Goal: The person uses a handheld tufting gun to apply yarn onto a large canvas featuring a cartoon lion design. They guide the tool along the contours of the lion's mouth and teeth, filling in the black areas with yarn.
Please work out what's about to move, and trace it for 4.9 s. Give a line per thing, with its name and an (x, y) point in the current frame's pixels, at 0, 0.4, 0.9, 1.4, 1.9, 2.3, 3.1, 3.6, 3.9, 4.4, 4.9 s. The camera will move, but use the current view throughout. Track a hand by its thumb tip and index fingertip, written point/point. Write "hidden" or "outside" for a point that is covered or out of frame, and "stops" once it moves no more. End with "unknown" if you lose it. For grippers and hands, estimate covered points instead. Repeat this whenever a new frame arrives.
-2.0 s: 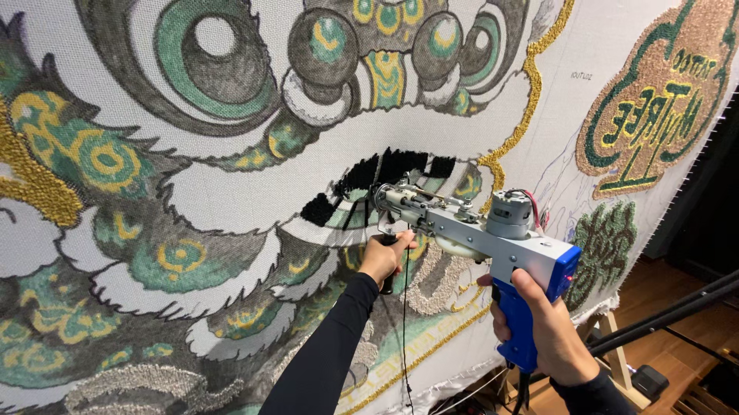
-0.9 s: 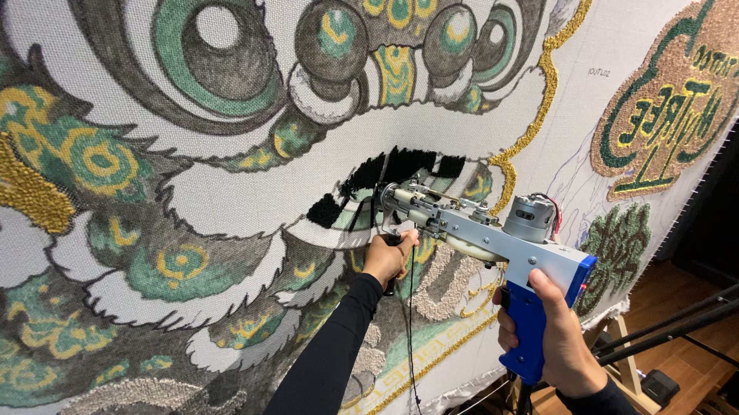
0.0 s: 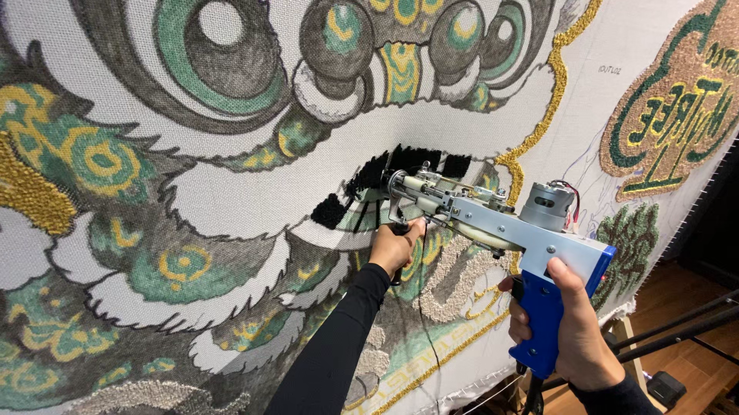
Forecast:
blue and silver tufting gun: (527, 237) (520, 237) (524, 231) (530, 225) (534, 221) (540, 222) (590, 250) (552, 256) (553, 256) (549, 249) (511, 241)
left hand: (426, 219)/(426, 227) (424, 220)/(425, 224) (424, 215)/(420, 228) (423, 207)/(426, 222) (425, 201)/(426, 207) (434, 212)/(433, 205) (465, 232)/(464, 235) (444, 253)/(445, 264) (443, 255)/(443, 266) (440, 251)/(439, 259) (424, 233)/(424, 237)
right hand: (555, 262)/(508, 290) (544, 264)/(511, 285) (550, 257)/(508, 285) (557, 253)/(508, 280) (565, 247)/(516, 276) (574, 250)/(513, 267) (669, 284)/(565, 286) (614, 283)/(538, 296) (613, 283)/(539, 296) (603, 276)/(532, 292) (545, 269)/(500, 279)

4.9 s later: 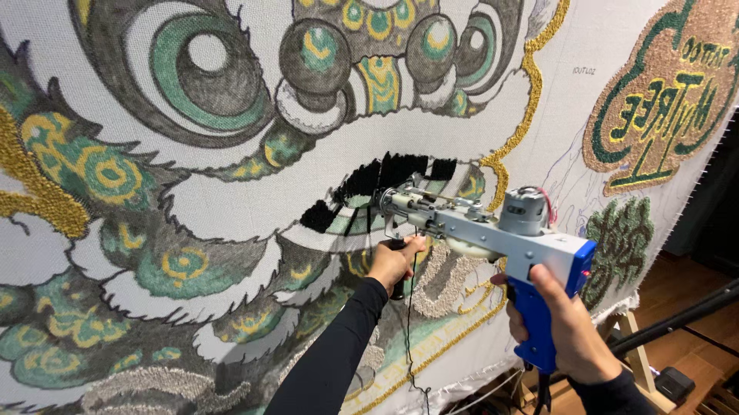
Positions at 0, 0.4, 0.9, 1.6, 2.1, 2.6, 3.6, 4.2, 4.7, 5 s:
blue and silver tufting gun: (508, 243) (504, 247) (515, 239) (520, 226) (521, 216) (527, 218) (578, 256) (587, 262) (579, 269) (578, 270)
left hand: (424, 237)/(424, 241) (416, 235)/(418, 249) (418, 226)/(415, 238) (421, 215)/(421, 230) (421, 206)/(420, 219) (430, 208)/(430, 212) (403, 214)/(408, 223) (390, 213)/(395, 215) (378, 213)/(367, 213) (373, 206)/(369, 209)
right hand: (538, 270)/(496, 281) (526, 270)/(497, 293) (541, 262)/(504, 285) (549, 250)/(511, 265) (550, 239)/(509, 262) (561, 240)/(505, 264) (655, 292)/(557, 296) (665, 300)/(564, 303) (657, 305)/(557, 306) (651, 308)/(560, 312)

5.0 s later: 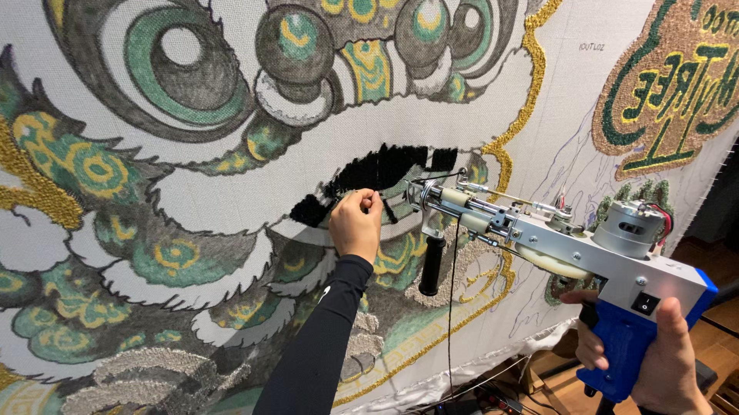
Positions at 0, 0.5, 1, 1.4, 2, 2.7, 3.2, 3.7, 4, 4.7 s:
blue and silver tufting gun: (589, 258) (583, 260) (587, 261) (589, 264) (580, 263) (586, 263) (577, 259) (565, 258) (548, 255) (542, 252)
left hand: (374, 194)/(371, 198) (378, 206)/(373, 210) (380, 210)/(372, 210) (372, 198)/(369, 199) (395, 234)/(387, 237) (409, 248)/(385, 257) (393, 219)/(388, 207) (380, 188)/(371, 190) (373, 188)/(366, 191) (374, 189)/(366, 194)
right hand: (667, 299)/(570, 302) (659, 299)/(566, 303) (662, 300)/(568, 306) (665, 306)/(571, 309) (657, 304)/(567, 306) (668, 302)/(568, 304) (658, 299)/(562, 303) (641, 292)/(550, 299) (625, 287)/(538, 296) (618, 280)/(531, 293)

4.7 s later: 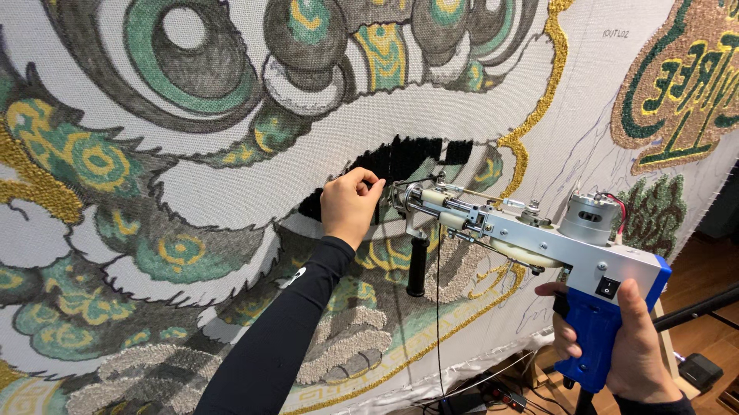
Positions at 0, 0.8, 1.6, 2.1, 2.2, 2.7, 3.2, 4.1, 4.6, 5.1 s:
blue and silver tufting gun: (555, 249) (555, 248) (526, 236) (516, 236) (516, 236) (524, 228) (526, 219) (529, 206) (535, 202) (550, 201)
left hand: (381, 181)/(373, 186) (381, 182)/(373, 184) (432, 249)/(426, 256) (416, 236)/(404, 262) (414, 236)/(401, 263) (414, 229)/(405, 256) (414, 223)/(404, 248) (413, 212)/(402, 241) (414, 205)/(407, 229) (437, 209)/(423, 212)
right hand: (636, 279)/(542, 290) (636, 277)/(542, 290) (572, 262)/(516, 271) (541, 264)/(508, 285) (541, 264)/(510, 285) (549, 256)/(509, 276) (558, 248)/(521, 264) (560, 225)/(504, 259) (570, 227)/(519, 255) (598, 229)/(524, 252)

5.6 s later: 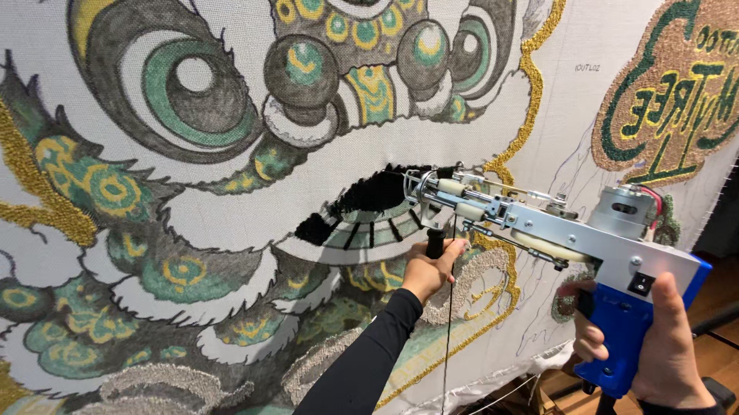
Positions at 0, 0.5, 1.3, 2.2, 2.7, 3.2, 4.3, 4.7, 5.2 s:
blue and silver tufting gun: (583, 242) (599, 255) (582, 265) (561, 268) (563, 266) (563, 264) (534, 242) (517, 244) (525, 241)
left hand: (462, 242)/(465, 243) (475, 252)/(471, 246) (462, 259)/(464, 259) (449, 274)/(446, 279) (450, 275)/(449, 275) (448, 275)/(449, 282) (438, 261)/(435, 263) (422, 252)/(413, 251) (407, 246)/(394, 245)
right hand: (671, 276)/(565, 291) (685, 295)/(580, 302) (658, 293)/(566, 310) (631, 297)/(548, 318) (637, 295)/(550, 318) (638, 291)/(549, 315) (582, 267)/(520, 296) (528, 273)/(497, 292) (518, 302)/(507, 300)

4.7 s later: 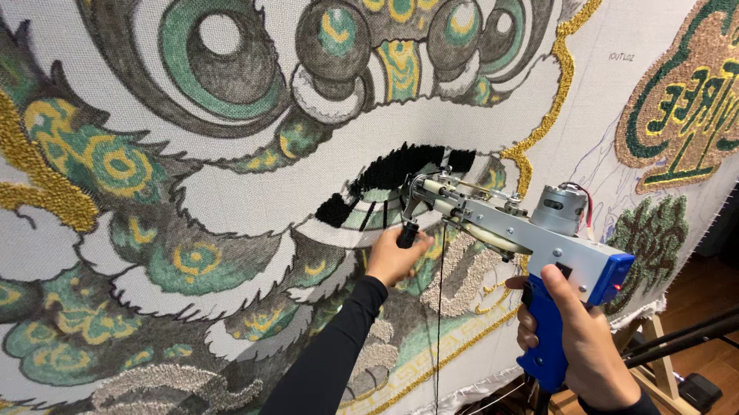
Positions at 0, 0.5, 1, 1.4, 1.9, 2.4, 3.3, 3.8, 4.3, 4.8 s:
blue and silver tufting gun: (532, 239) (541, 236) (543, 235) (544, 234) (545, 233) (549, 230) (560, 226) (624, 242) (647, 258) (628, 261)
left hand: (431, 243)/(420, 242) (416, 236)/(402, 235) (414, 234)/(403, 231) (413, 236)/(401, 228) (414, 233)/(403, 228) (417, 231)/(405, 226) (431, 229)/(418, 224) (500, 234)/(506, 236) (509, 237)/(512, 237) (423, 194)/(405, 210)
right hand: (550, 268)/(513, 286) (534, 298)/(521, 294) (534, 292)/(521, 288) (533, 291)/(521, 288) (535, 291)/(519, 287) (539, 288)/(520, 282) (558, 291)/(532, 283) (643, 310)/(610, 303) (657, 312)/(620, 299) (638, 310)/(589, 289)

